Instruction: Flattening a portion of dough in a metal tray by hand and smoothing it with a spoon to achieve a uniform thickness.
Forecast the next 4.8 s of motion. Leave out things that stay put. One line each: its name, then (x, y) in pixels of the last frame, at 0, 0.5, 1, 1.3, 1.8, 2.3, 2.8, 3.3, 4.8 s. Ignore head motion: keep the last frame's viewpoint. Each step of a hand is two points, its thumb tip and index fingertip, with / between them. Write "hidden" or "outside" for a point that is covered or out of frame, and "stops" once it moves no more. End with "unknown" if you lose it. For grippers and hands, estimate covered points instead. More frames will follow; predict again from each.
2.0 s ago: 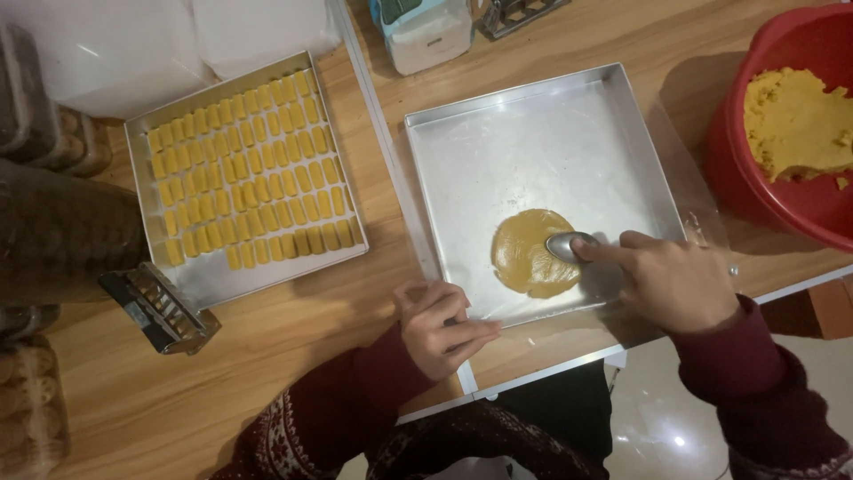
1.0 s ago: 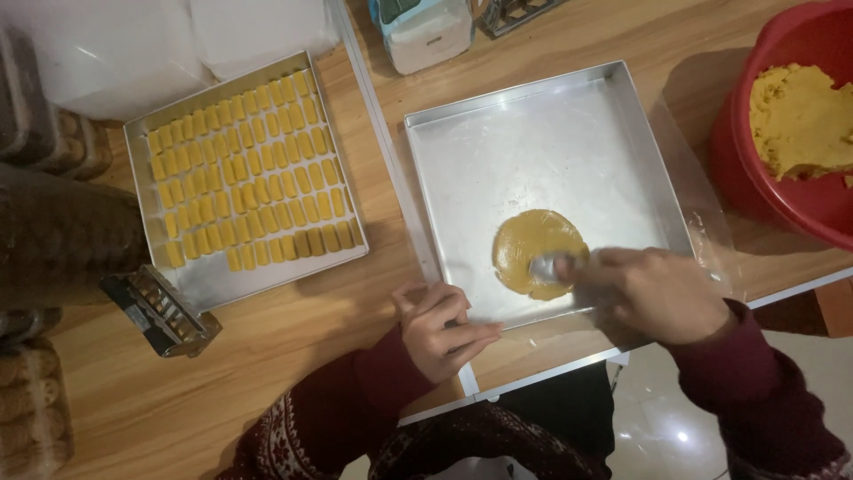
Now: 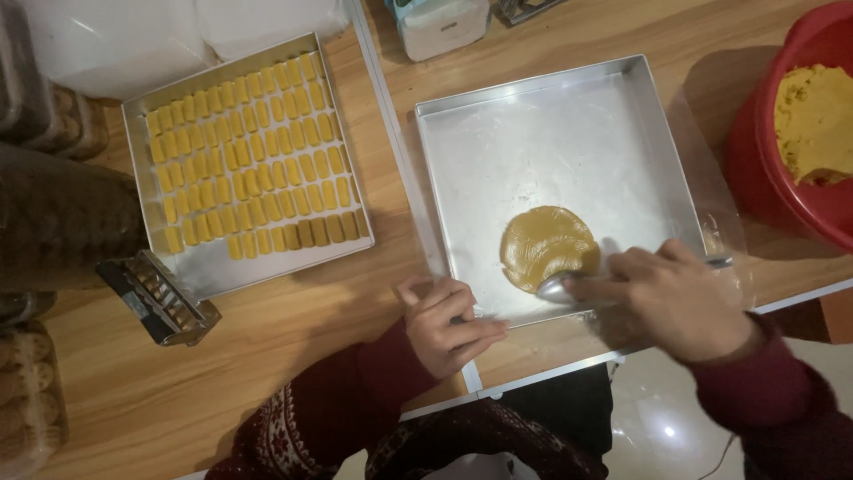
metal spoon: (557, 287) (581, 274) (551, 226) (549, 260) (548, 275) (547, 238) (556, 217) (533, 250) (561, 218)
right hand: (639, 298)/(570, 285) (643, 290)/(593, 268) (590, 290)/(563, 235) (583, 304)/(562, 261) (604, 311)/(561, 276) (589, 291)/(564, 265) (596, 272)/(567, 232) (584, 295)/(550, 258) (589, 284)/(574, 230)

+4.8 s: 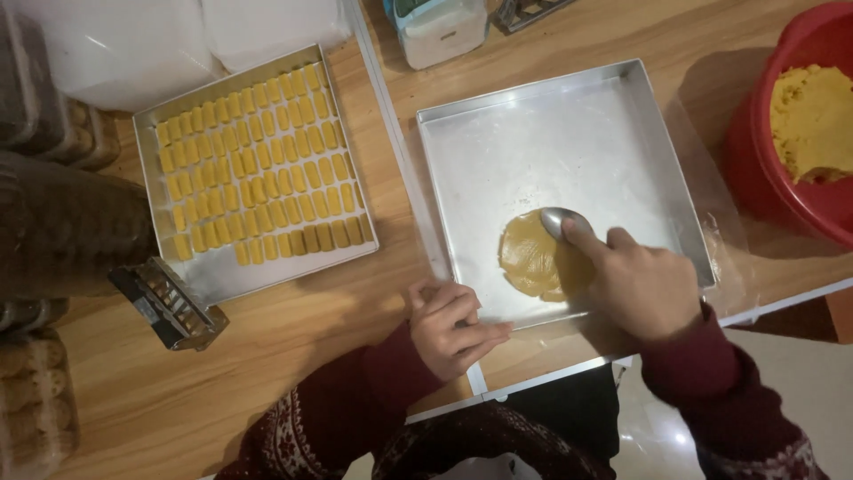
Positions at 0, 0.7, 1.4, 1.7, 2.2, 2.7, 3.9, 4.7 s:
metal spoon: (560, 221) (540, 234) (562, 280) (600, 244) (564, 285) (523, 276) (586, 260) (587, 239)
right hand: (589, 285)/(573, 233) (569, 272)/(552, 238) (609, 318)/(570, 272) (660, 267)/(612, 248) (611, 337)/(578, 285) (567, 324)/(539, 287) (642, 295)/(601, 256) (650, 263)/(602, 243)

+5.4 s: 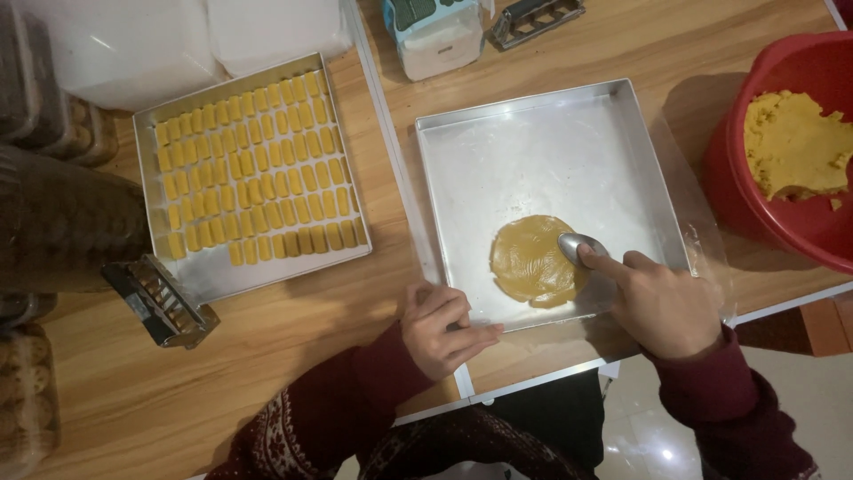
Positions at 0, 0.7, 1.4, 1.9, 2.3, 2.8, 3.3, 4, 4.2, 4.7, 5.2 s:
metal spoon: (574, 247) (574, 248) (575, 248) (546, 282) (562, 250) (547, 238) (569, 242) (540, 301) (515, 304) (579, 251) (537, 260)
square metal tray with flattened dough: (550, 207) (553, 210) (553, 207) (554, 211) (552, 208) (554, 209) (552, 209) (565, 215) stops
right hand: (631, 276)/(588, 250) (633, 281)/(588, 253) (632, 279)/(588, 252) (600, 320)/(563, 282) (609, 284)/(571, 252) (578, 285)/(559, 242) (606, 288)/(582, 244) (579, 340)/(546, 306) (568, 323)/(533, 316) (630, 295)/(604, 273) (577, 315)/(544, 271)

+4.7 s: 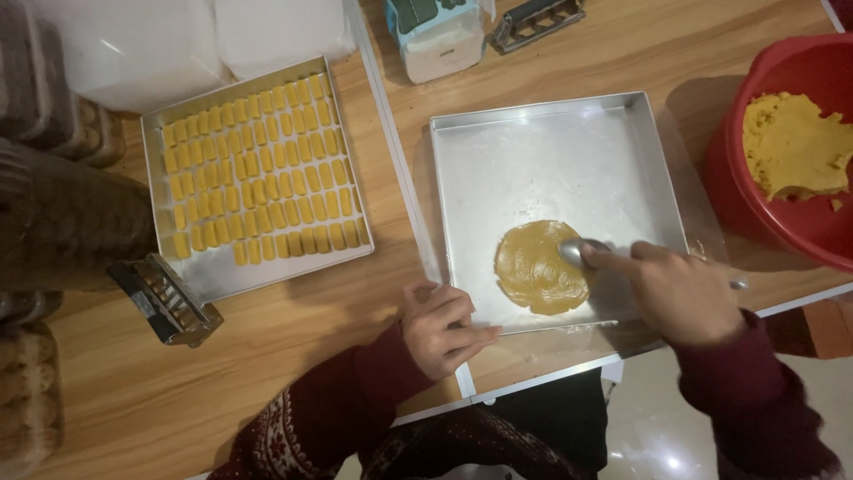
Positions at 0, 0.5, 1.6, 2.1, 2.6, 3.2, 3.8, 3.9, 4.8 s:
metal spoon: (577, 252) (535, 261) (541, 229) (585, 277) (571, 284) (543, 291) (539, 272) (535, 290) (524, 295)
right hand: (628, 296)/(602, 274) (575, 315)/(542, 271) (569, 270)/(555, 229) (641, 332)/(597, 278) (613, 338)/(586, 286) (579, 329)/(555, 292) (580, 315)/(554, 291) (575, 328)/(552, 302) (554, 326)/(534, 292)

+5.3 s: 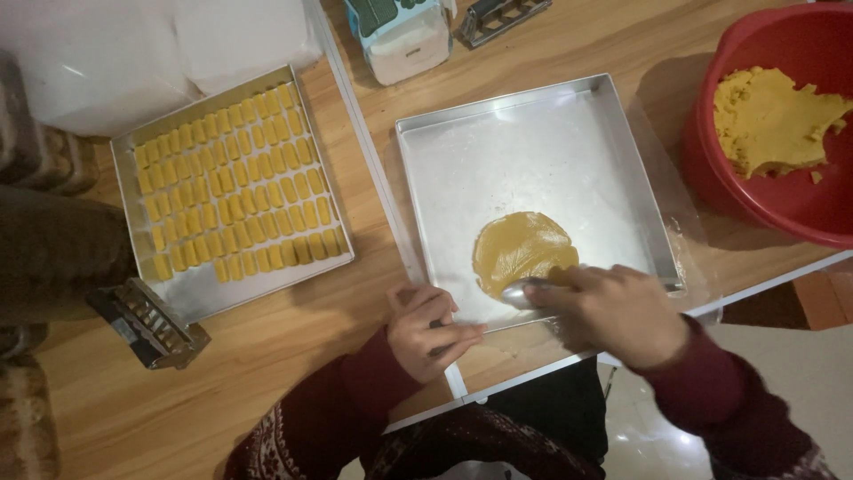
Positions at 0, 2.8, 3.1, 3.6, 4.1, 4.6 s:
metal spoon: (520, 292) (560, 232) (561, 235) (555, 235) (541, 238) (534, 255)
right hand: (563, 310)/(529, 298) (619, 256)/(572, 235) (621, 258)/(571, 235) (609, 263)/(566, 236) (590, 285)/(551, 244) (578, 289)/(547, 257)

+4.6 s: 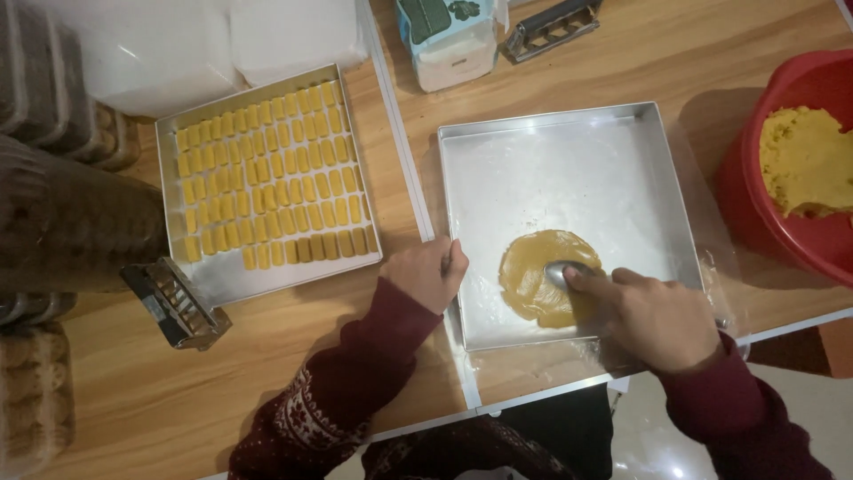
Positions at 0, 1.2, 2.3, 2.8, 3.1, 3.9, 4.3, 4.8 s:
metal spoon: (561, 273) (527, 282) (533, 316) (600, 295) (606, 249) (582, 252) (576, 256) (559, 218)
right hand: (603, 312)/(574, 276) (572, 334)/(534, 295) (566, 342)/(545, 316) (670, 328)/(616, 295) (676, 290)/(620, 250) (623, 298)/(588, 255) (617, 292)/(585, 251) (599, 280)/(568, 224)

